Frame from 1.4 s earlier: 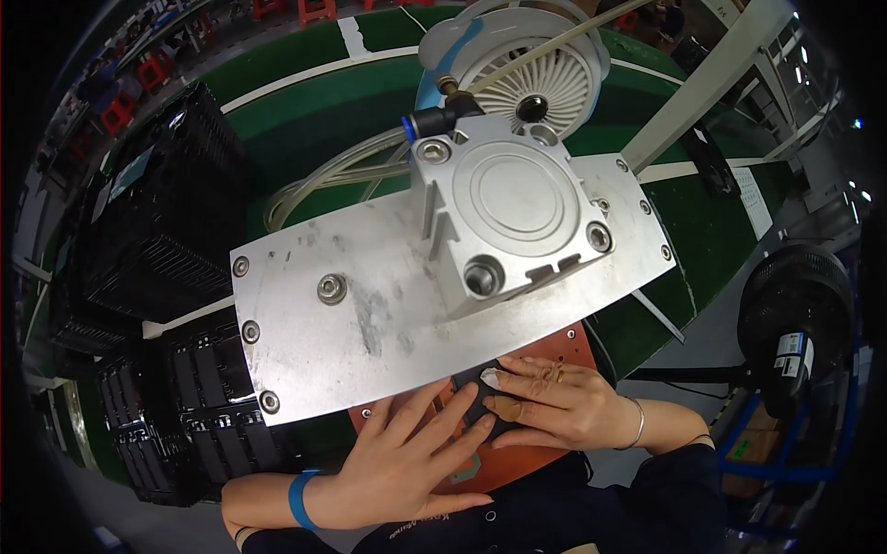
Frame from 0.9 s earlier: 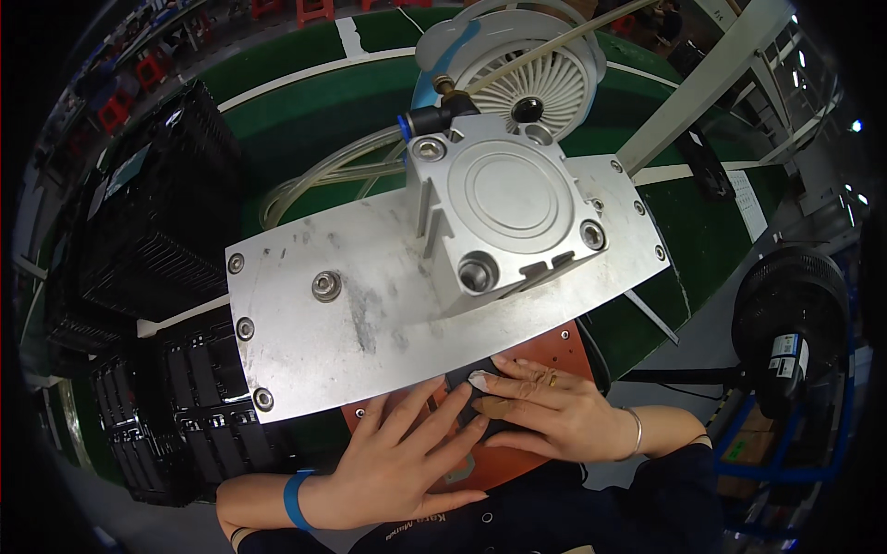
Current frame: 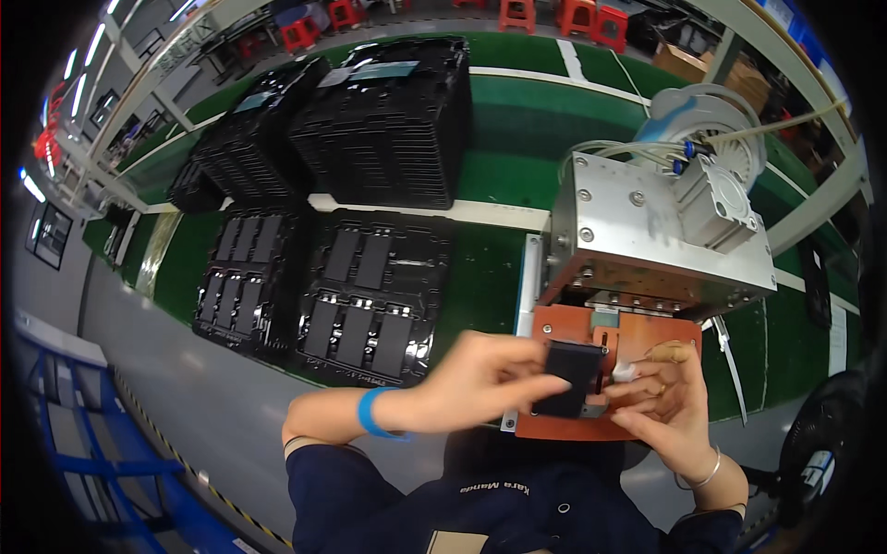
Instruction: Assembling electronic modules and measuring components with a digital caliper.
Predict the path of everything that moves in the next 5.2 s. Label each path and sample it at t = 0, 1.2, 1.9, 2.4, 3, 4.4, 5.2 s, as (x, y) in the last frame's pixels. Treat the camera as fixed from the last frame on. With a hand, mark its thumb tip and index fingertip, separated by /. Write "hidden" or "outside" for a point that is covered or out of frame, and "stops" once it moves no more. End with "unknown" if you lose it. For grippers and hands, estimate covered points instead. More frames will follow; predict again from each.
flat black battery cell: (568, 379) (418, 261) stops
flat black battery cell: (373, 260) (375, 252) (408, 257) (377, 255) stops
flat black battery cell: (355, 335) (364, 345) (627, 380) (628, 378) (624, 381) (625, 351) (603, 379)
left hand: (547, 375)/(530, 374) (380, 245)/(363, 252) (433, 237)/(412, 243) (581, 468)/(618, 407) (576, 471)/(611, 415) (583, 441)/(603, 390) (595, 386)/(579, 384)
right hand: (619, 414)/(648, 361) (363, 346)/(369, 336) (635, 394)/(631, 381) (629, 365)/(629, 342) (624, 367)/(618, 344) (617, 412)/(621, 374) (615, 398)/(633, 337)

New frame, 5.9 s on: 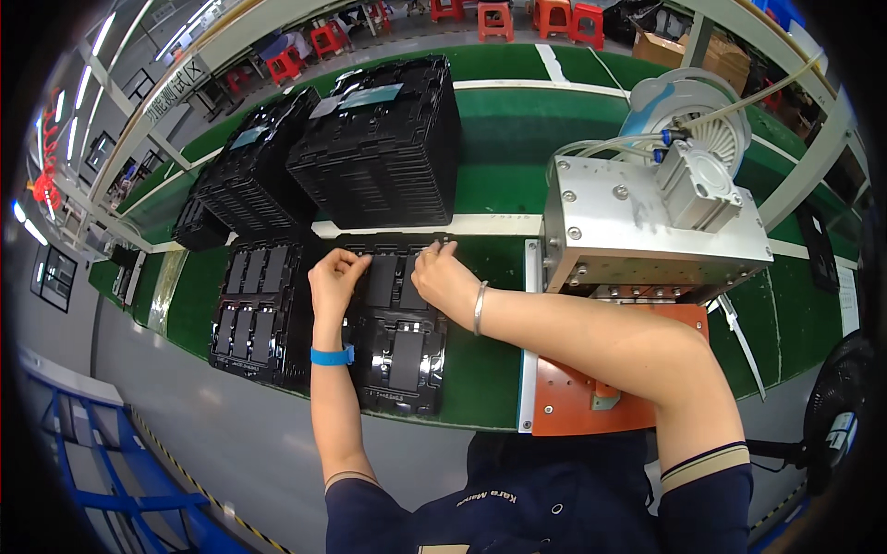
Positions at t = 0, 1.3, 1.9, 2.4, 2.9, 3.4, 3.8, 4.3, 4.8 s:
flat black battery cell: (380, 280) (380, 279) (448, 444) (372, 281) (379, 280) stops
flat black battery cell: hidden (631, 365) (638, 362) (633, 364) (633, 367) (630, 371) (629, 371) (627, 361) (626, 344)
left hand: (365, 258)/(356, 264) (376, 284)/(353, 299) (443, 435)/(423, 447) (369, 268)/(363, 264) (598, 440)/(615, 386) (599, 459)/(628, 401) (597, 457)/(625, 403) (592, 451)/(615, 383) (598, 445)/(619, 371)
right hand: (435, 280)/(429, 258) (643, 339)/(637, 327) (653, 333)/(644, 320) (643, 338)/(641, 311) (638, 346)/(635, 329) (634, 350)/(632, 324) (631, 353)/(624, 329) (629, 414)/(639, 377) (628, 396)/(639, 364)

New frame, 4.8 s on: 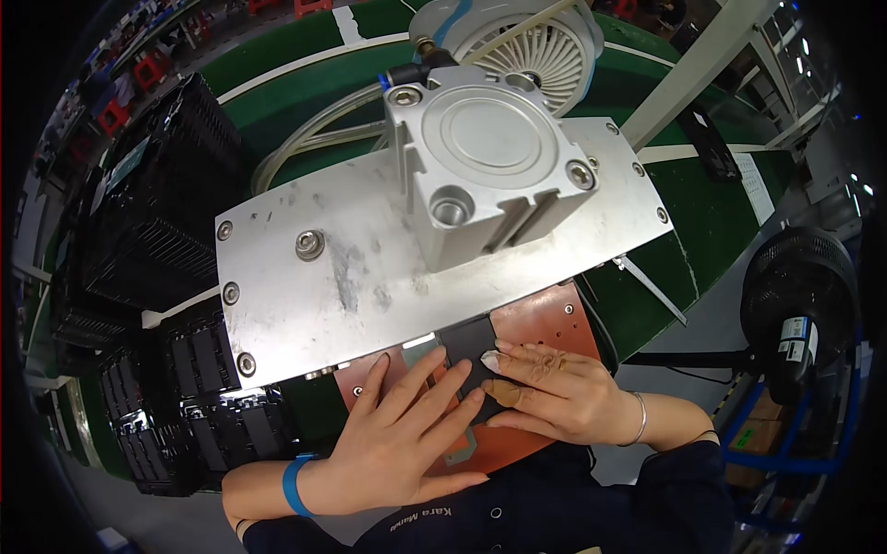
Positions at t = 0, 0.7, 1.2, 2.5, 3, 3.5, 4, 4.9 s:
flat black battery cell: (233, 353) (233, 353) (233, 353) (233, 353) (233, 353) (232, 385) (241, 344) (241, 344)
flat black battery cell: (474, 363) (484, 396) (482, 398) (230, 440) stops
flat black battery cell: (259, 432) (259, 432) (259, 432) (259, 432) (272, 437) (358, 478) (489, 396) (492, 399)
left hand: (481, 482)/(475, 398) (480, 478)/(475, 407) (474, 471)/(471, 411) (224, 436)/(209, 423) (219, 432)/(202, 442) (222, 379)/(220, 407) (266, 356)/(247, 375) (482, 497)/(491, 437)
right hand: (497, 421)/(498, 384) (498, 421)/(500, 390) (495, 423)/(492, 392) (283, 435)/(280, 428) (262, 427)/(257, 418) (393, 459)/(359, 456) (512, 376)/(498, 361) (493, 376)/(465, 362)

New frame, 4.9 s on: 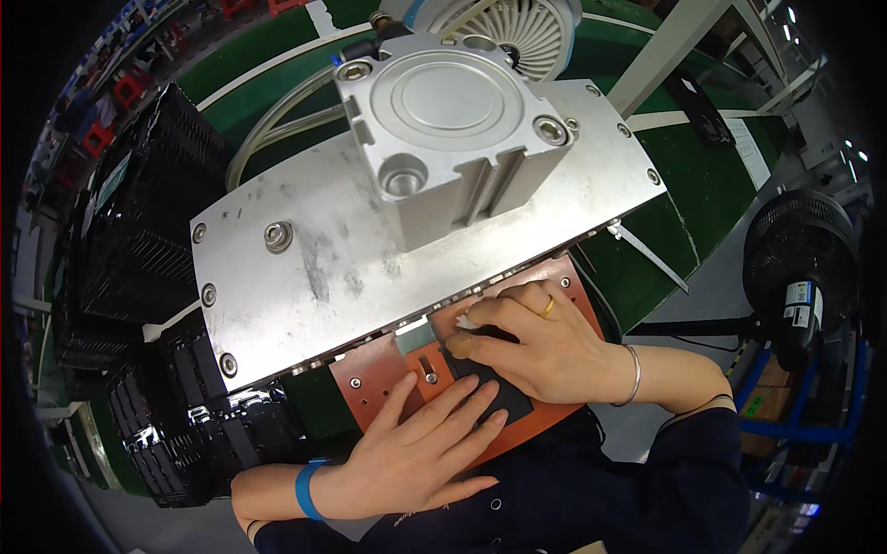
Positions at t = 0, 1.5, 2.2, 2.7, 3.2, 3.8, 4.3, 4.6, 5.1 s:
flat black battery cell: (492, 381) (470, 348) (422, 423) hidden hidden (488, 367) (489, 384) (489, 383) (482, 377)
left hand: (490, 482)/(495, 420) (473, 455)/(477, 398) (395, 458)/(386, 435) (217, 446)/(203, 436) (218, 453)/(214, 437) (430, 471)/(424, 437) (493, 468)/(499, 416) (489, 465)/(498, 415) (482, 471)/(485, 410)
right hand: (492, 358)/(461, 345) (517, 428)/(478, 370) (446, 459)/(440, 422) (254, 359)/(246, 351) (276, 410)/(257, 397) (517, 362)/(502, 352) (494, 354)/(466, 334) (495, 356)/(465, 345) (522, 425)/(509, 391)

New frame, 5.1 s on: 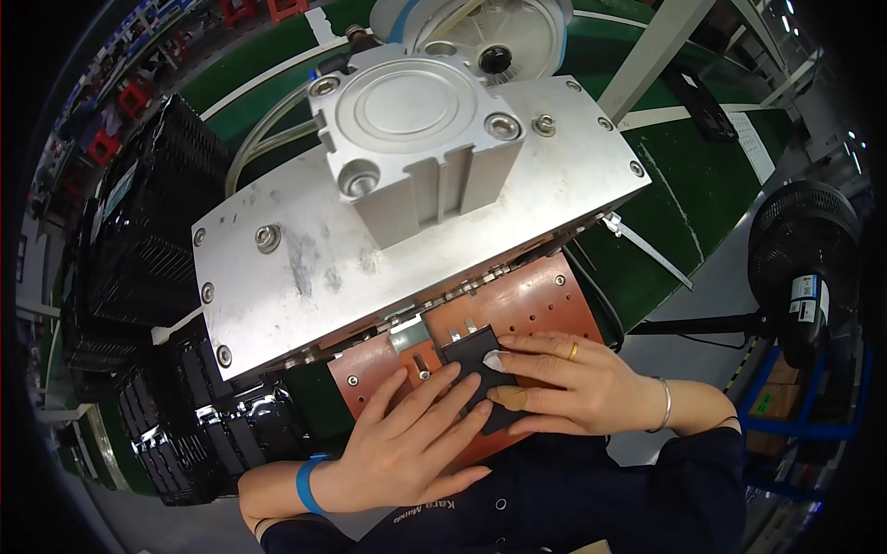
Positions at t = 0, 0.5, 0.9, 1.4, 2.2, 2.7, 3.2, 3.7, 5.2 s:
flat black battery cell: (239, 360) (239, 360) (239, 360) (239, 360) (239, 360) (239, 360) (239, 360) (238, 353) (139, 411)
flat black battery cell: (198, 368) (198, 368) (198, 368) (198, 368) (198, 368) (198, 368) (198, 368) (207, 365) (129, 421)
flat black battery cell: (233, 443) (233, 443) (233, 443) (233, 443) (233, 443) (233, 443) (233, 443) (247, 447) (158, 480)
flat black battery cell: (482, 377) (475, 351) (477, 358) (472, 339) (287, 422) (286, 421) (286, 421) (288, 423) (169, 472)
black plastic tray: (218, 403) (218, 403) (218, 403) (218, 403) (218, 403) (218, 403) (240, 401) (231, 406) (152, 432)
left hand: (480, 470)/(482, 409) (480, 456)/(473, 384) (479, 450)/(470, 393) (468, 447)/(453, 409) (264, 439)/(247, 421) (207, 431)/(188, 423) (212, 428)/(190, 420) (187, 429)/(180, 418) (275, 412)/(233, 381)
right hand: (519, 423)/(505, 390) (499, 399)/(493, 364) (498, 405)/(481, 373) (498, 363)/(502, 317) (530, 342)/(538, 319) (524, 363)/(532, 346) (519, 379)/(523, 363) (520, 374)/(525, 363) (478, 412)/(467, 392)

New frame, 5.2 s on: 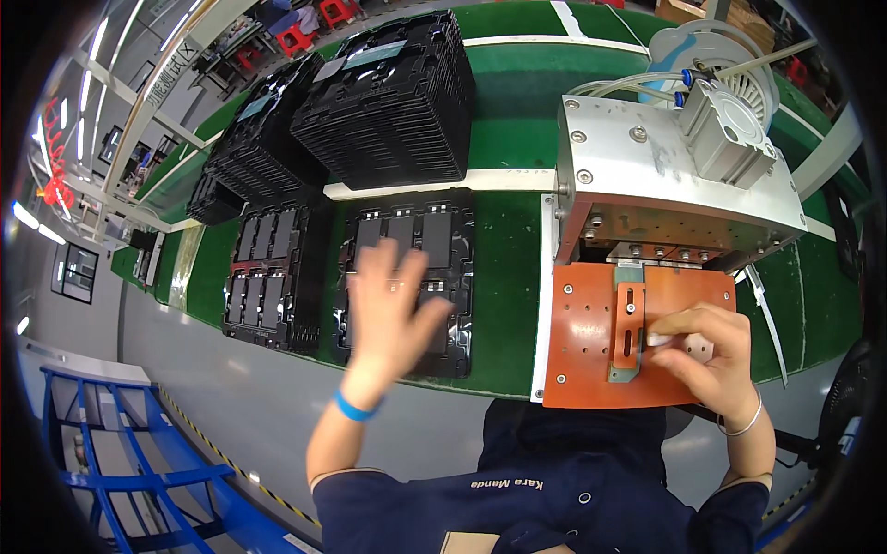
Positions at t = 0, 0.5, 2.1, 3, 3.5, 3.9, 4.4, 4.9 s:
flat black battery cell: (437, 238) (428, 251) (653, 342) (649, 347) (649, 317) (648, 317) (649, 320) (665, 321)
left hand: (429, 303)/(411, 255) (445, 328)/(448, 283) (489, 296)/(470, 291) (610, 428)/(640, 377) (612, 416)/(635, 336) (614, 420)/(636, 341) (613, 411)/(626, 350) (621, 359)/(623, 327)
right hand: (652, 355)/(657, 332) (433, 257)/(432, 248) (673, 343)/(670, 324) (655, 333)/(647, 304) (648, 376)/(659, 339) (648, 369)/(661, 333) (651, 376)/(653, 334) (675, 345)/(687, 314)

